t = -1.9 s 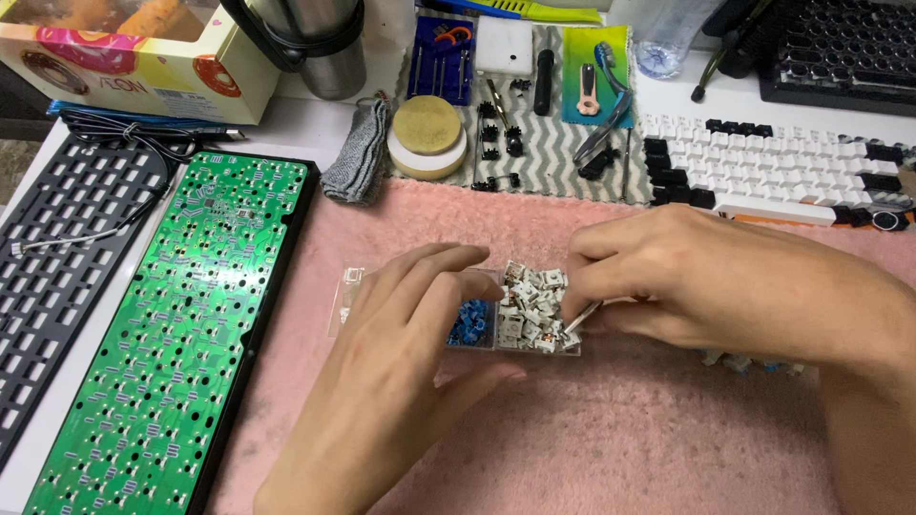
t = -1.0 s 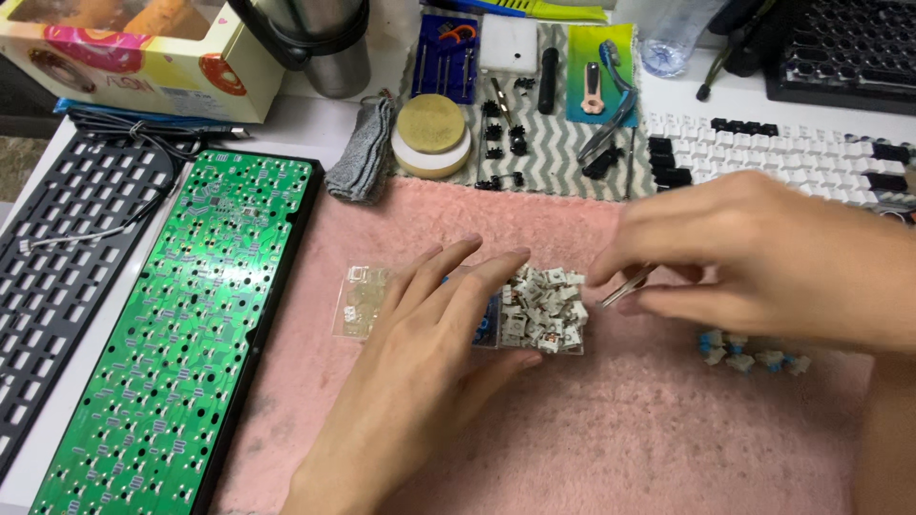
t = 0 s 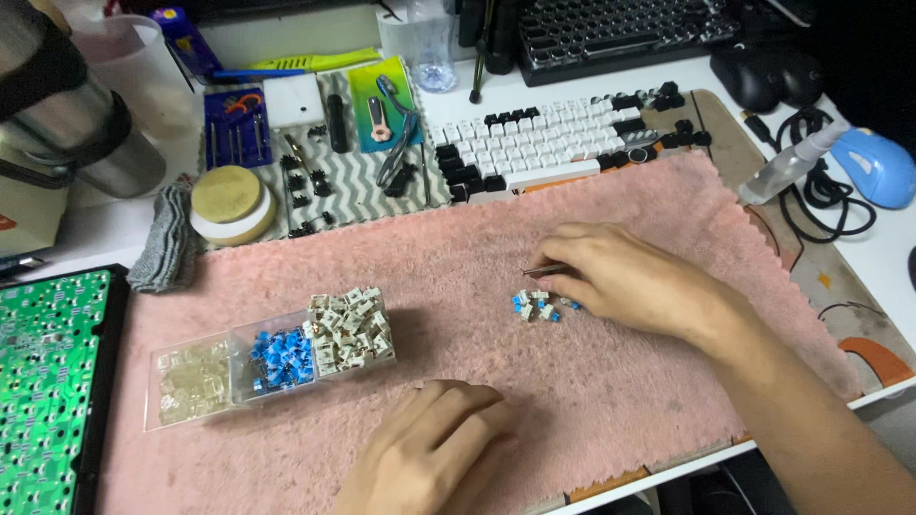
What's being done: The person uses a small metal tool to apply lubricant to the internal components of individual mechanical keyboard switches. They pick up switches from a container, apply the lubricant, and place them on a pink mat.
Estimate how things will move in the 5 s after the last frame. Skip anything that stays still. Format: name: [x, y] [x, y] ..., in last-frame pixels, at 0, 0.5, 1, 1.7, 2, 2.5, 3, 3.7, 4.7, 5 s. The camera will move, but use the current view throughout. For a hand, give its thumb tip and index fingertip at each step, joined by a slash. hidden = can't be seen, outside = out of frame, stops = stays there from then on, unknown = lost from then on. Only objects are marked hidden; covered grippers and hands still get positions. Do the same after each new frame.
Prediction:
small metal screwdriver: [544, 269] [534, 369] [512, 375] [571, 378] [569, 390] [567, 391] [569, 396] [597, 367] [579, 398] [563, 394]
blue and white keyboard switch: [519, 309] [500, 363] [509, 394] [485, 400] [479, 403] [477, 412] [483, 423] [486, 409] [490, 430] [484, 433]
left hand: [512, 436]/[518, 411] [479, 397]/[495, 367] [494, 428]/[506, 376] [490, 431]/[489, 391] [485, 433]/[485, 391] [486, 433]/[486, 402] [490, 435]/[493, 416] [491, 442]/[489, 403] [500, 448]/[486, 423] [492, 447]/[481, 423]
right hand: [540, 285]/[533, 279] [524, 381]/[494, 369] [523, 397]/[504, 387] [581, 380]/[580, 369] [574, 396]/[568, 387] [564, 395]/[556, 399] [558, 404]/[546, 401] [589, 367]/[582, 365] [567, 399]/[557, 396] [553, 401]/[542, 402]

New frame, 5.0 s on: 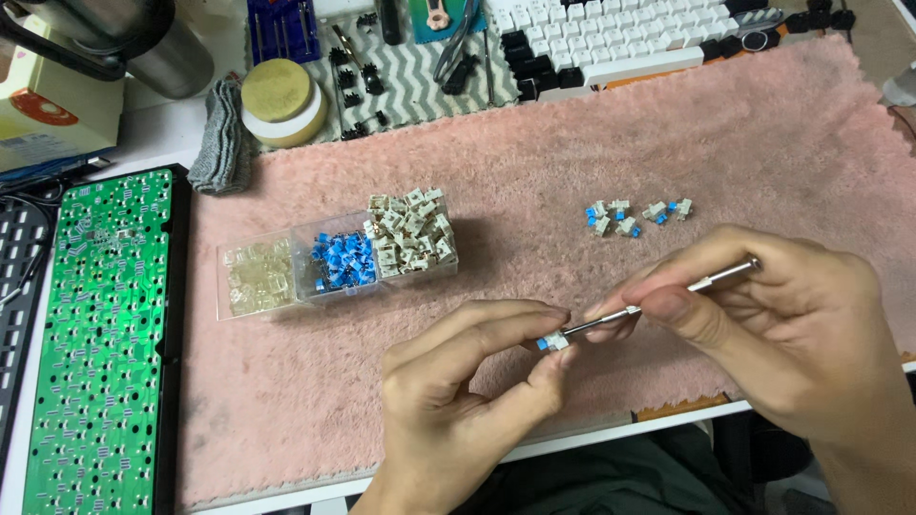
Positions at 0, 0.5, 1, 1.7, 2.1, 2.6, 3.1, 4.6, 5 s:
small metal screwdriver: [661, 299] [645, 315] [648, 304] [675, 337] [658, 317] [660, 276] [639, 250] [342, 182] [355, 180]
blue and white keyboard switch: [552, 342] [559, 338] [560, 351] [574, 377] [567, 356] [545, 311] [518, 312] [307, 218] [319, 221]
left hand: [571, 352]/[560, 326] [569, 348]/[569, 332] [576, 361]/[573, 338] [594, 400]/[589, 366] [578, 385]/[575, 344] [560, 331]/[546, 281] [513, 344]/[504, 312] [298, 278]/[314, 224] [192, 285]/[175, 259]
right hand: [648, 306]/[632, 307] [616, 333]/[597, 319] [639, 311]/[630, 314] [671, 346]/[656, 346] [658, 335]/[642, 325] [651, 252]/[621, 271] [585, 317]/[570, 285] [318, 226]/[309, 209] [322, 215]/[328, 212]

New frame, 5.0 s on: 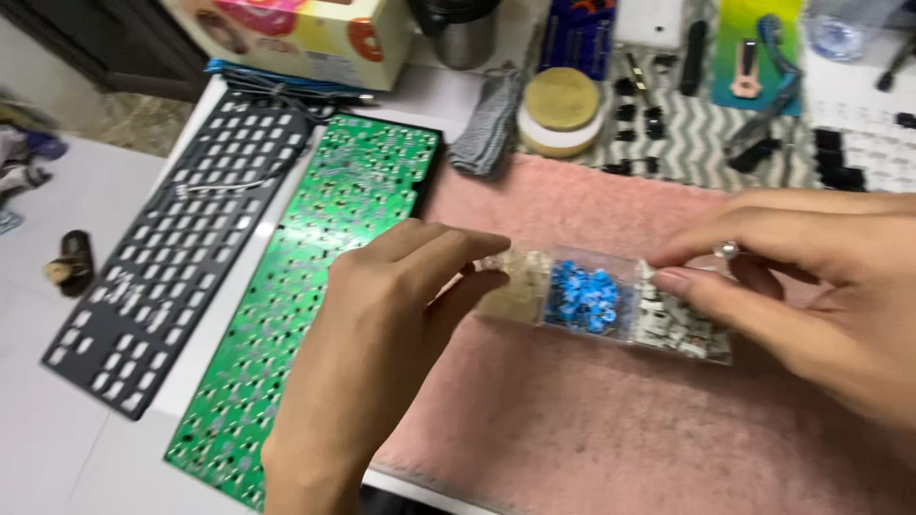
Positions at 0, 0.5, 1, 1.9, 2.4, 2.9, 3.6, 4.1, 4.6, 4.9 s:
small metal screwdriver: [727, 252] [732, 242] [746, 258] [715, 256] [881, 264] hidden hidden outside outside outside
blue and white keyboard switch: [647, 269] [641, 260] [700, 280] hidden hidden hidden hidden hidden hidden hidden
blue and white keyboard switch: hidden hidden hidden hidden hidden [907, 386] [834, 458] outside [816, 502] [810, 499]
left hand: [504, 278]/[505, 249] [510, 325]/[517, 307] [523, 326]/[543, 310] [540, 336]/[542, 300] [567, 330]/[576, 305] [774, 485]/[754, 462] [813, 498]/[810, 503] outside/[822, 471] outside/[807, 480] outside/[797, 483]
right hand: [663, 268]/[658, 263] [656, 258]/[649, 253] [703, 305]/[702, 271] [707, 285]/[673, 235] [867, 284]/[831, 255] [882, 400]/[866, 369] [832, 472]/[798, 437] outside/[808, 464] outside outside

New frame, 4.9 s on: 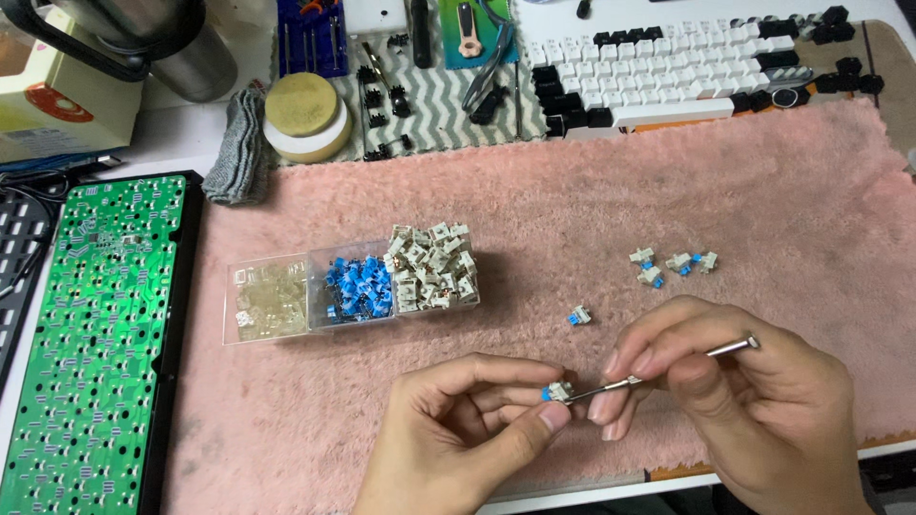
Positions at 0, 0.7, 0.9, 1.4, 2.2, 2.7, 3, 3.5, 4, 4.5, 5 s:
small metal screwdriver: [661, 372] [660, 364] [656, 368] [651, 377] [667, 364] [660, 372] [647, 373] [652, 377] [638, 362] [634, 358] [625, 384]
left hand: [557, 425]/[558, 380] [572, 440]/[562, 387] [571, 426]/[561, 384] [563, 417]/[560, 394] [561, 422]/[545, 359] [571, 423]/[553, 383] [562, 415]/[549, 388] [566, 420]/[565, 391] [563, 407]/[559, 378] [564, 402]/[560, 372] [568, 414]/[561, 375]
right hand: [683, 374]/[641, 377] [676, 365]/[641, 367] [670, 365]/[646, 374] [661, 372]/[628, 381] [679, 352]/[651, 364] [670, 369]/[639, 373] [655, 364]/[621, 373] [663, 374]/[627, 379] [643, 358]/[614, 373] [633, 360]/[598, 359] [592, 390]/[550, 362]

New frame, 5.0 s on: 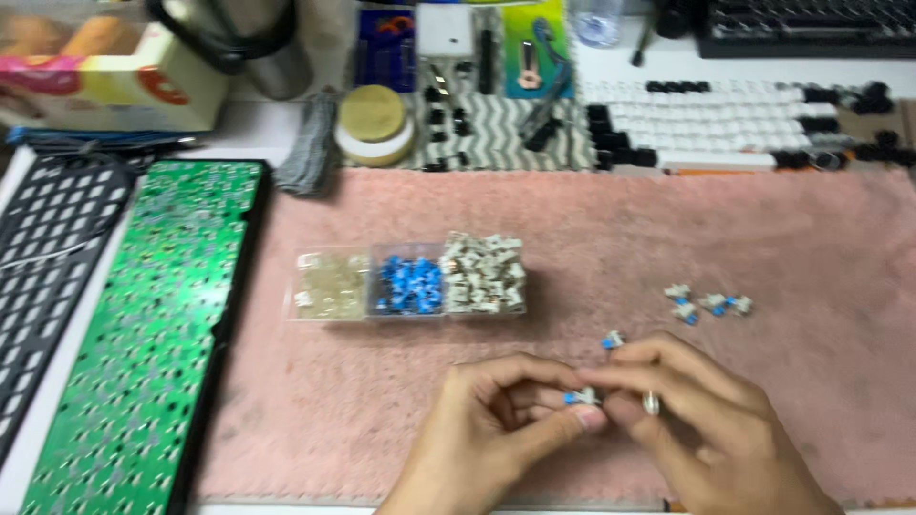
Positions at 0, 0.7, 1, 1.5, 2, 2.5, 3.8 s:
small metal screwdriver: [651, 403] [563, 352] [467, 294] [469, 272] [491, 267] [536, 253] [521, 283]
blue and white keyboard switch: [581, 398] [452, 294] [377, 257] [395, 237] [408, 231] [452, 223] hidden
left hand: [594, 424]/[590, 388] [453, 317]/[442, 298] [371, 280]/[369, 251] [365, 279]/[370, 249] [272, 273]/[265, 251] [294, 318]/[293, 300] [330, 328]/[319, 289]
right hand: [619, 406]/[579, 375] [479, 310]/[462, 289] [386, 267]/[370, 239] [403, 245]/[383, 224] [419, 236]/[394, 210] [462, 237]/[439, 205] [483, 266]/[452, 250]

